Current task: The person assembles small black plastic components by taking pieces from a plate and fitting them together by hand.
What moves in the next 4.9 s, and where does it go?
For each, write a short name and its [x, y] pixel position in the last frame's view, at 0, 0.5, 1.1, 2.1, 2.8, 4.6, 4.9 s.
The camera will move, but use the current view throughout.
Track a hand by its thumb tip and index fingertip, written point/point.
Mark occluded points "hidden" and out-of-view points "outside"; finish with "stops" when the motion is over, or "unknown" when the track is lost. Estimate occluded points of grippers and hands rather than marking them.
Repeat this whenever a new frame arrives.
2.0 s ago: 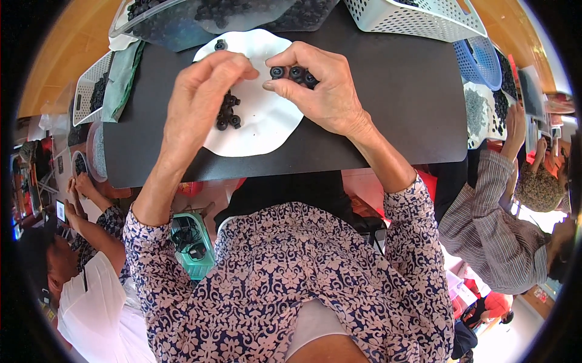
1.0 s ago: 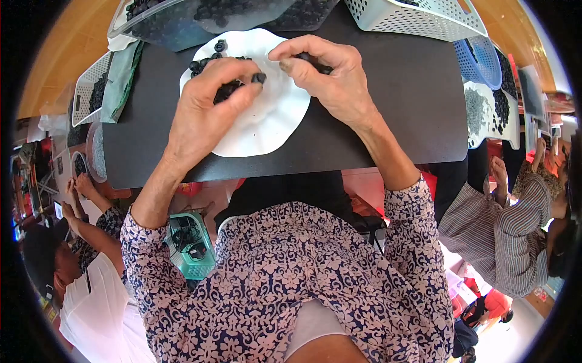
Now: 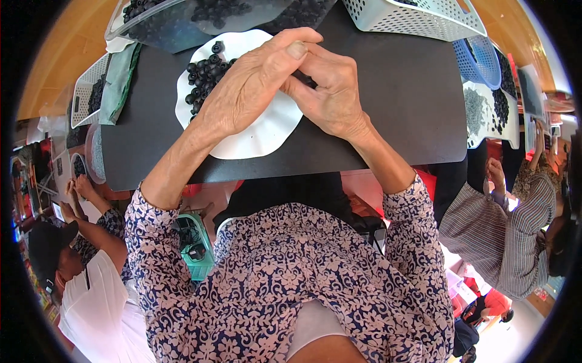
handful of black plastic parts: [306, 79] [317, 85] [314, 71] [304, 76] [310, 67] [313, 73] hidden
small black plastic cap: hidden [241, 91] [259, 78] [277, 68] hidden hidden hidden
left hand: [300, 48]/[307, 42] [227, 102]/[234, 83] [253, 91]/[256, 84] [275, 37]/[293, 47] [250, 79]/[251, 62] [280, 16]/[319, 28] [246, 22]/[282, 28]
right hand: [273, 83]/[276, 64] [296, 53]/[282, 54] [272, 81]/[271, 66] [268, 85]/[269, 69] [275, 72]/[272, 55] [283, 77]/[282, 55] [275, 78]/[276, 60]

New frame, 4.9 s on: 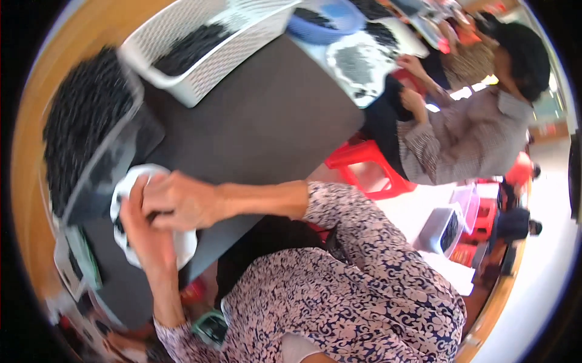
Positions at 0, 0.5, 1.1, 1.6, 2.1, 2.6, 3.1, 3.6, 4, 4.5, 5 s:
left hand: [121, 201]/[141, 177] [155, 254]/[169, 231] [197, 251]/[207, 244] [233, 240]/[240, 244] [219, 210]/[236, 217] [229, 212]/[240, 215] [233, 207]/[241, 210] [239, 203]/[242, 215] [234, 198]/[247, 215] [224, 216]/[254, 212] [230, 225]/[256, 223]
right hand: [157, 227]/[148, 219] [119, 71]/[128, 53] [136, 122]/[155, 116] [199, 143]/[201, 151] [198, 126]/[197, 133] [205, 118]/[202, 127] [205, 115]/[203, 121] [205, 115]/[204, 122] [206, 123]/[205, 127] [212, 168]/[212, 169] [211, 191]/[211, 187]

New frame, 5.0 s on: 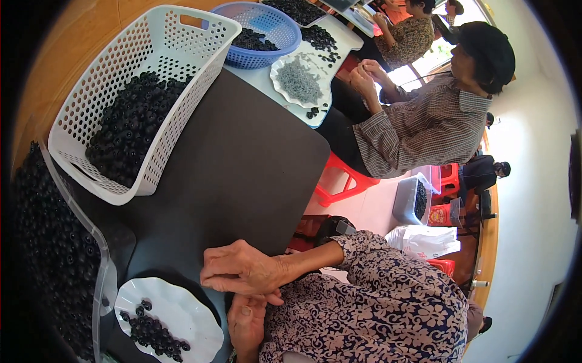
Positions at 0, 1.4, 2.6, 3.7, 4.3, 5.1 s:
left hand: [244, 309]/[261, 292] [244, 330]/[248, 319] [258, 331]/[262, 324] [195, 325]/[184, 322] [186, 338]/[182, 330] [181, 323]/[172, 316]
right hand: [210, 284]/[208, 281] [200, 309]/[198, 306] [190, 312]/[183, 313] [199, 320]/[183, 323] [193, 317]/[183, 321] [189, 312]/[173, 312]

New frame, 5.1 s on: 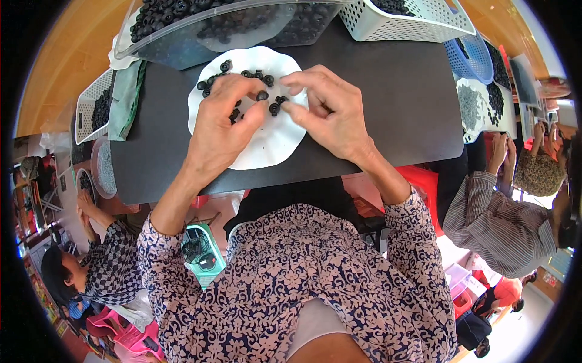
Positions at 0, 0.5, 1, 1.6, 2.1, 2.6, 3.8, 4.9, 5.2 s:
small black plastic cap: [262, 95] [267, 106] hidden hidden hidden hidden hidden hidden hidden
small black plastic cap: hidden hidden [282, 101] [266, 101] [270, 87] [270, 92] hidden hidden hidden
handful of black plastic parts: hidden hidden hidden hidden hidden [318, 102] [313, 70] [314, 110] [311, 108]
left hand: [262, 107]/[265, 93] [242, 94]/[257, 104] [265, 119]/[277, 102] [256, 97]/[262, 82] [258, 92]/[266, 78] [260, 96]/[266, 83] [247, 70]/[267, 66] [274, 85]/[282, 95] [295, 65]/[307, 73]
right hand: [291, 105]/[286, 83] [266, 120]/[263, 96] [315, 69]/[302, 73] [269, 113]/[260, 89] [273, 98]/[269, 81] [278, 101]/[276, 82] [295, 81]/[292, 69] [277, 111]/[276, 85] [278, 108]/[281, 87]

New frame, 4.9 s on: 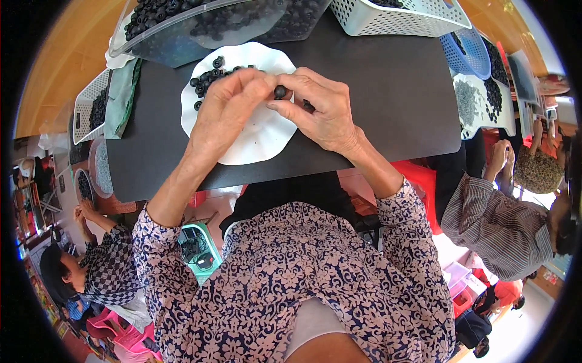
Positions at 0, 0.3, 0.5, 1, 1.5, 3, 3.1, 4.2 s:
handful of black plastic parts: [308, 106] [305, 104] [309, 103] [307, 81] [305, 59] hidden hidden hidden
left hand: [267, 81]/[276, 92] [287, 61]/[301, 69] [297, 62]/[309, 68] [247, 82]/[251, 67] [249, 82]/[252, 67] [233, 144]/[257, 145] [234, 149]/[256, 151] [234, 114]/[244, 108]
right hand: [271, 108]/[269, 82] [272, 105]/[275, 84] [275, 98]/[276, 84] [290, 42]/[283, 65] [276, 63]/[268, 52] outside outside [241, 125]/[220, 112]

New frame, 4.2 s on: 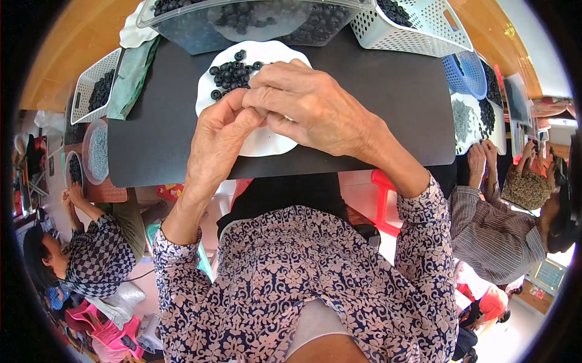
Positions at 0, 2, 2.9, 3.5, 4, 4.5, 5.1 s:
small black plastic cap: hidden [262, 123] [264, 121] [270, 92] [293, 73] hidden hidden
handful of black plastic parts: hidden hidden hidden hidden [322, 87] [308, 84] [311, 95]
small black plastic cap: hidden hidden hidden hidden hidden [264, 76] [276, 86]
left hand: [261, 107]/[268, 103] [248, 85]/[264, 86] [253, 131]/[261, 113] [248, 93]/[260, 91] [245, 107]/[245, 91] [260, 87]/[263, 86] [227, 86]/[236, 87]
right hand: [267, 118]/[251, 101] [267, 100]/[261, 76] [287, 71]/[282, 62] [266, 105]/[259, 83] [278, 86]/[282, 71] [273, 96]/[271, 68] [271, 97]/[271, 78]

